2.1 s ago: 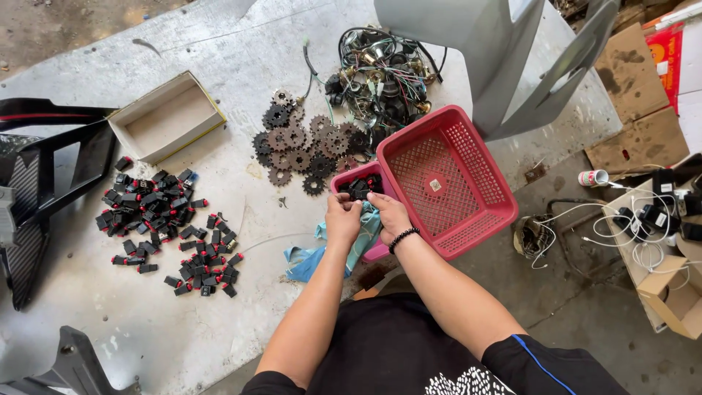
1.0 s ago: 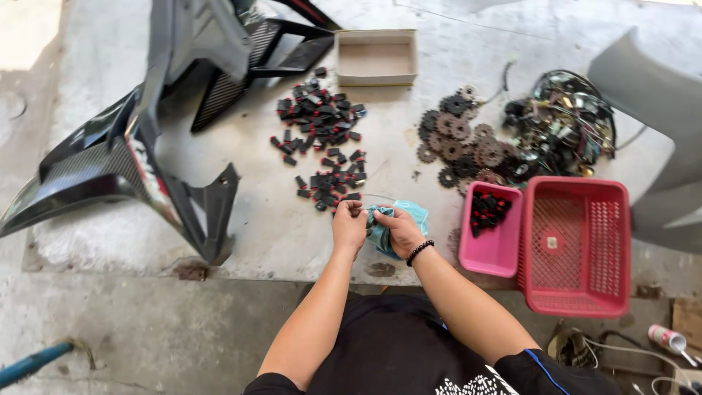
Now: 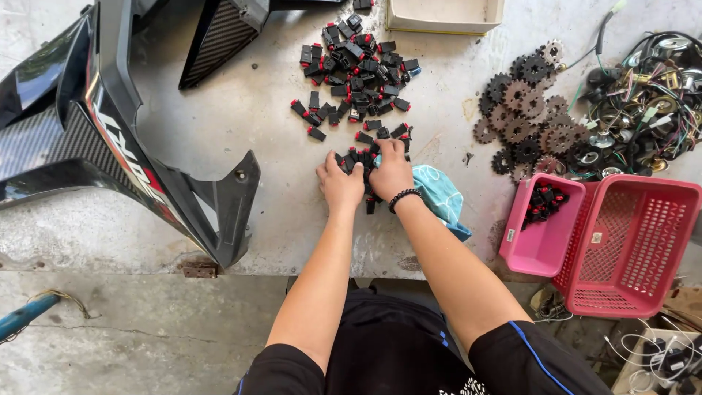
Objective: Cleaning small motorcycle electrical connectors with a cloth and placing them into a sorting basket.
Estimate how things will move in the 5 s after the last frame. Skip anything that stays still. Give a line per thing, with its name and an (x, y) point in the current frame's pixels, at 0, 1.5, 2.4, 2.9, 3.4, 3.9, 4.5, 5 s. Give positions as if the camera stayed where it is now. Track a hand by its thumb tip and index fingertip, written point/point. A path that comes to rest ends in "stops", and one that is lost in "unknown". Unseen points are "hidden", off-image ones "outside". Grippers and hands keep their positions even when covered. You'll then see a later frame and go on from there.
light blue cloth: (437, 197) (420, 192) (394, 226) (399, 237) (416, 242) (429, 251) (454, 249) (450, 267)
handful of black and red connectors: (361, 162) (362, 164) (367, 192) (370, 211) (386, 213) (397, 218) (418, 238) (416, 230)
black connector with red tip: hidden hidden hidden hidden (410, 185) (426, 197) (450, 219) (445, 222)
left hand: (360, 164)/(334, 153) (346, 148)/(351, 150) (356, 169)/(369, 168) (368, 187)/(375, 183) (392, 186)/(390, 185) (415, 204)/(412, 197) (441, 229)/(439, 225) (437, 225)/(436, 221)
right hand: (378, 170)/(378, 143) (383, 173)/(365, 147) (384, 186)/(371, 169) (392, 196)/(379, 177) (414, 191)/(410, 179) (427, 204)/(429, 203) (485, 209)/(484, 203) (452, 233)/(451, 220)

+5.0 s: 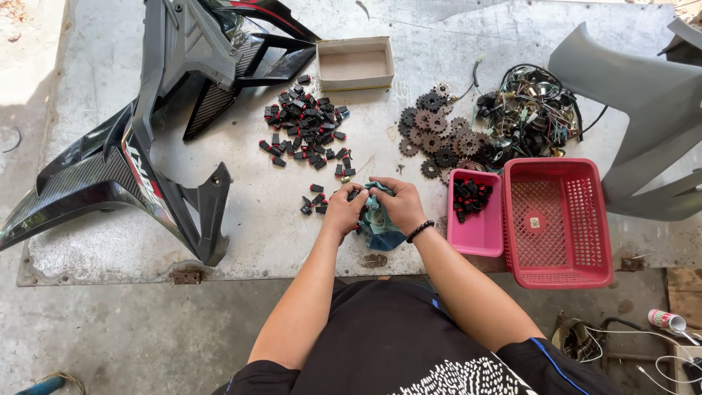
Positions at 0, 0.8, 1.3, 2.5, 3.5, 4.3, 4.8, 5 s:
light blue cloth: (380, 219) (385, 218) (383, 217) (377, 221) (369, 218) (386, 228) (405, 226) (406, 222)
handful of black and red connectors: (354, 203) (359, 201) (357, 201) (354, 205) (345, 204) (364, 210) (387, 203) (407, 195)
black connector with red tip: (369, 187) (375, 186) hidden hidden hidden hidden (407, 192) (430, 189)
left hand: (366, 193)/(367, 193) (370, 194)/(370, 195) (372, 196)/(371, 194) (369, 203)/(368, 201) (358, 203)/(360, 200) (379, 205)/(377, 204) (400, 197)/(399, 197) (421, 193)/(418, 194)
right hand: (372, 189)/(370, 181) (379, 184)/(384, 189) (378, 191)/(375, 180) (376, 193)/(373, 195) (365, 199)/(365, 192) (386, 198)/(383, 199) (417, 193)/(412, 188) (429, 190)/(428, 189)

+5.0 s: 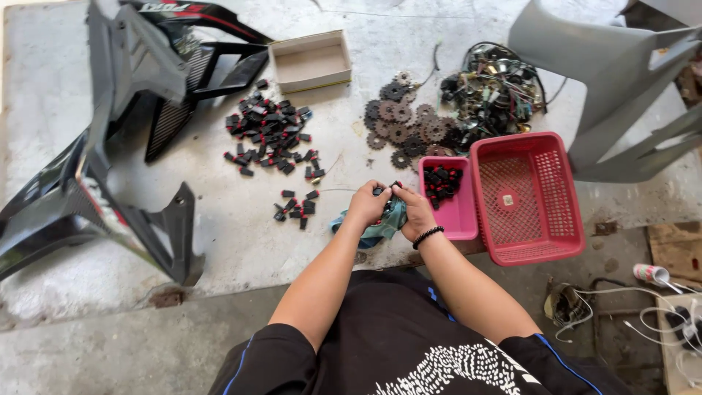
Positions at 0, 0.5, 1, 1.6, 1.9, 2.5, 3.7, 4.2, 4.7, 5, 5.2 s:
light blue cloth: (377, 223) (370, 218) (378, 220) (361, 231) (347, 235) (342, 227) (342, 233) (342, 230) stops
handful of black and red connectors: (376, 194) (402, 190) (405, 201) (336, 220) (321, 223) stops
black connector with red tip: hidden hidden hidden (351, 196) (331, 203) (324, 207) hidden hidden hidden hidden hidden
left hand: (389, 191)/(387, 191) (412, 191)/(413, 188) (416, 198)/(411, 178) (344, 207)/(344, 200) (325, 206)/(325, 206) (318, 212)/(319, 212) (329, 219)/(328, 221) stops
right hand: (395, 187)/(394, 187) (426, 183)/(423, 188) (421, 189)/(418, 185) (360, 198)/(360, 199) (336, 209)/(337, 210) (344, 212)/(346, 202) (328, 214)/(329, 220) (332, 202)/(334, 214) (333, 197)/(336, 205) (328, 196)/(332, 209) (331, 192)/(337, 206)

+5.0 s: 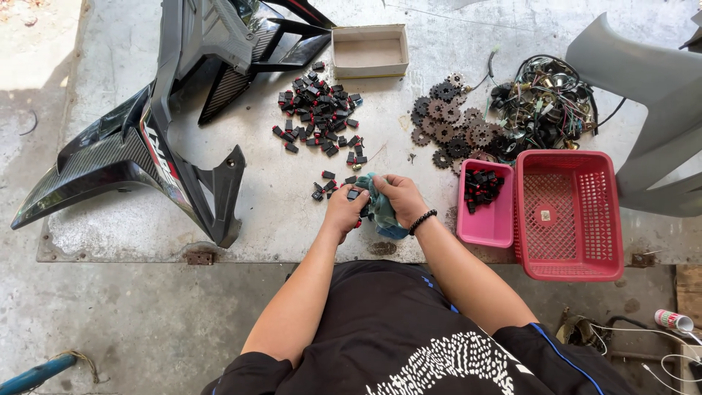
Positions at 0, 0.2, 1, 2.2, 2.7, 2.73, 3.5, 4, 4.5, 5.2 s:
light blue cloth: (383, 211) (381, 206) (387, 208) (405, 205) (405, 211) (405, 210) (406, 217) (374, 209) (377, 222) (377, 214)
handful of black and red connectors: (356, 201) (357, 200) (364, 195) (437, 187) (451, 185) (450, 185) (387, 199) (353, 209) stops
left hand: (365, 191)/(364, 194) (370, 194)/(368, 195) (377, 190)/(375, 190) (451, 188)/(445, 190) (465, 191)/(460, 191) (464, 191)/(460, 190) (398, 195)/(398, 197) (364, 202)/(364, 205) (362, 209)/(361, 213) (362, 203)/(361, 207)
right hand: (375, 174)/(376, 187) (379, 171)/(381, 186) (388, 176)/(387, 183) (461, 184)/(460, 189) (464, 185)/(461, 186) (463, 185)/(461, 186) (408, 184)/(408, 182) (375, 187)/(373, 180) (365, 200)/(372, 197) (392, 176)/(389, 185)

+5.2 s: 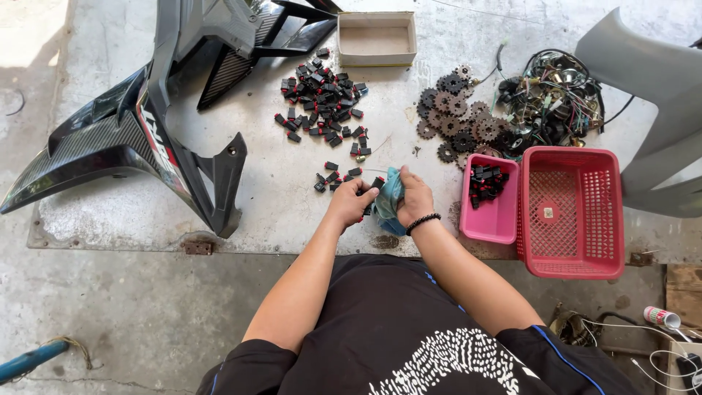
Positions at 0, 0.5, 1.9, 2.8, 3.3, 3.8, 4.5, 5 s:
light blue cloth: (389, 202) (380, 201) (379, 175) (378, 175) (375, 172) (373, 171) (395, 199) (426, 199)
handful of black and red connectors: (362, 201) (358, 190) hidden hidden hidden hidden (372, 188) (416, 179)
black connector with red tip: (377, 183) (367, 177) hidden hidden hidden hidden (386, 169) (436, 169)
left hand: (374, 191)/(373, 195) (368, 184)/(366, 188) (378, 186)/(375, 190) (382, 190)/(378, 193) (389, 189)/(381, 193) (382, 180)/(374, 188) (386, 177)/(385, 181) (432, 179)/(429, 181)
right hand: (406, 164)/(402, 173) (379, 187)/(375, 164) (382, 174)/(382, 179) (377, 178)/(383, 177) (375, 175)/(383, 175) (374, 168)/(377, 176) (406, 182)/(399, 169) (443, 173)/(443, 170)

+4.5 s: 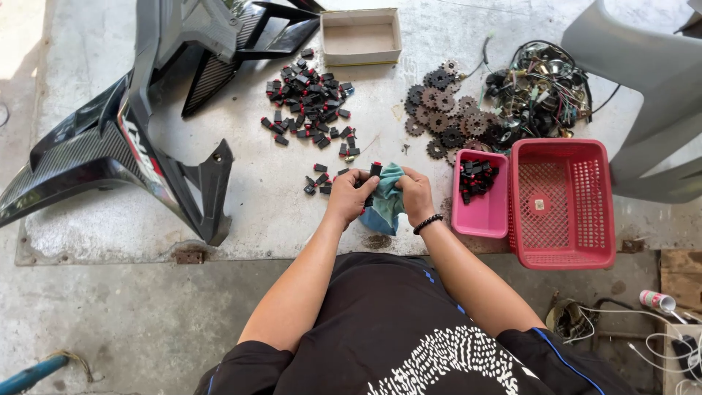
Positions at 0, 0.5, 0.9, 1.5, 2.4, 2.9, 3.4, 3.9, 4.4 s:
light blue cloth: (385, 200) (416, 198) (427, 193) (428, 197) (371, 198) (366, 197) (355, 205) (363, 196) (375, 188)
handful of black and red connectors: (362, 190) (406, 179) (435, 173) (431, 177) (350, 183) (343, 193) (342, 197) (341, 200) (351, 188)
black connector with red tip: (375, 170) (426, 168) (457, 164) hidden hidden hidden hidden hidden hidden
left hand: (375, 178)/(375, 182) (422, 178)/(420, 180) (449, 173)/(446, 173) (443, 174)/(441, 175) (360, 177)/(361, 177) (347, 174)/(349, 170) (351, 172)/(345, 185) (345, 177)/(349, 178) (363, 167)/(363, 169)
right hand: (396, 183)/(388, 170) (433, 172)/(432, 170) (464, 167)/(463, 168) (463, 167)/(457, 171) (366, 169)/(363, 173) (359, 170)/(358, 169) (331, 192)/(343, 171) (376, 155)/(364, 160) (406, 149)/(372, 159)

